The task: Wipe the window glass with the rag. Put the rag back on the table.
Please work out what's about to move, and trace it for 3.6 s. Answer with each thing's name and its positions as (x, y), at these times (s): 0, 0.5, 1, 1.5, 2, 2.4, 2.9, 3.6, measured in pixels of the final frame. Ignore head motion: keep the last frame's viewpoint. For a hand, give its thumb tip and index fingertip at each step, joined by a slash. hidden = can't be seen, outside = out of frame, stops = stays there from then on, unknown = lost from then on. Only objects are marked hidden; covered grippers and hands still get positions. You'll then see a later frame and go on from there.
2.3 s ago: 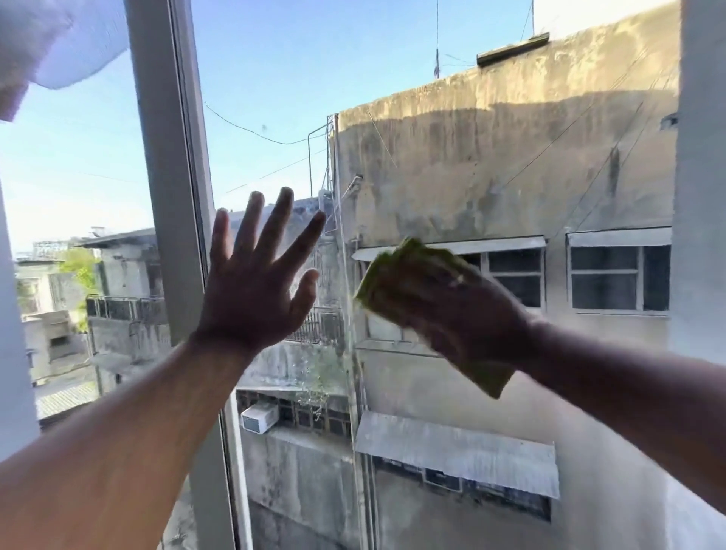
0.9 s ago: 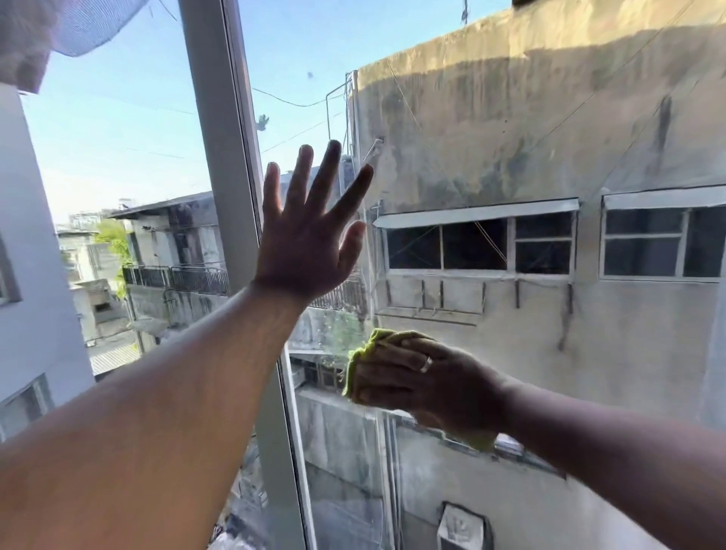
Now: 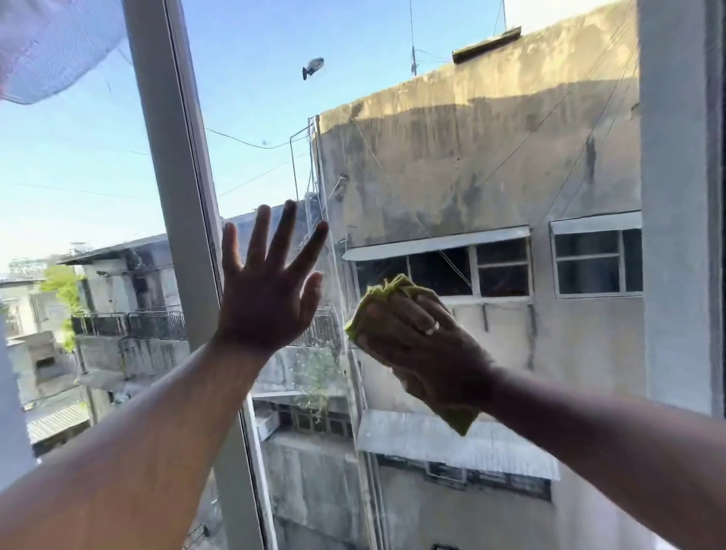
green rag: (412, 346) (391, 306) (411, 214) (560, 267) (559, 288) (429, 365) (349, 382) (376, 417)
left hand: (314, 269)/(314, 222) (310, 271)/(312, 221) (310, 271)/(307, 219) (362, 274)/(342, 212) (417, 210)/(419, 160) (419, 210)/(410, 158) (362, 208)/(362, 159) (307, 386)/(305, 377)
right hand: (395, 350)/(355, 322) (374, 312)/(330, 287) (392, 207)/(360, 168) (534, 248)/(550, 198) (536, 283)/(530, 234) (424, 372)/(380, 343) (344, 420)/(288, 398) (436, 422)/(437, 409)

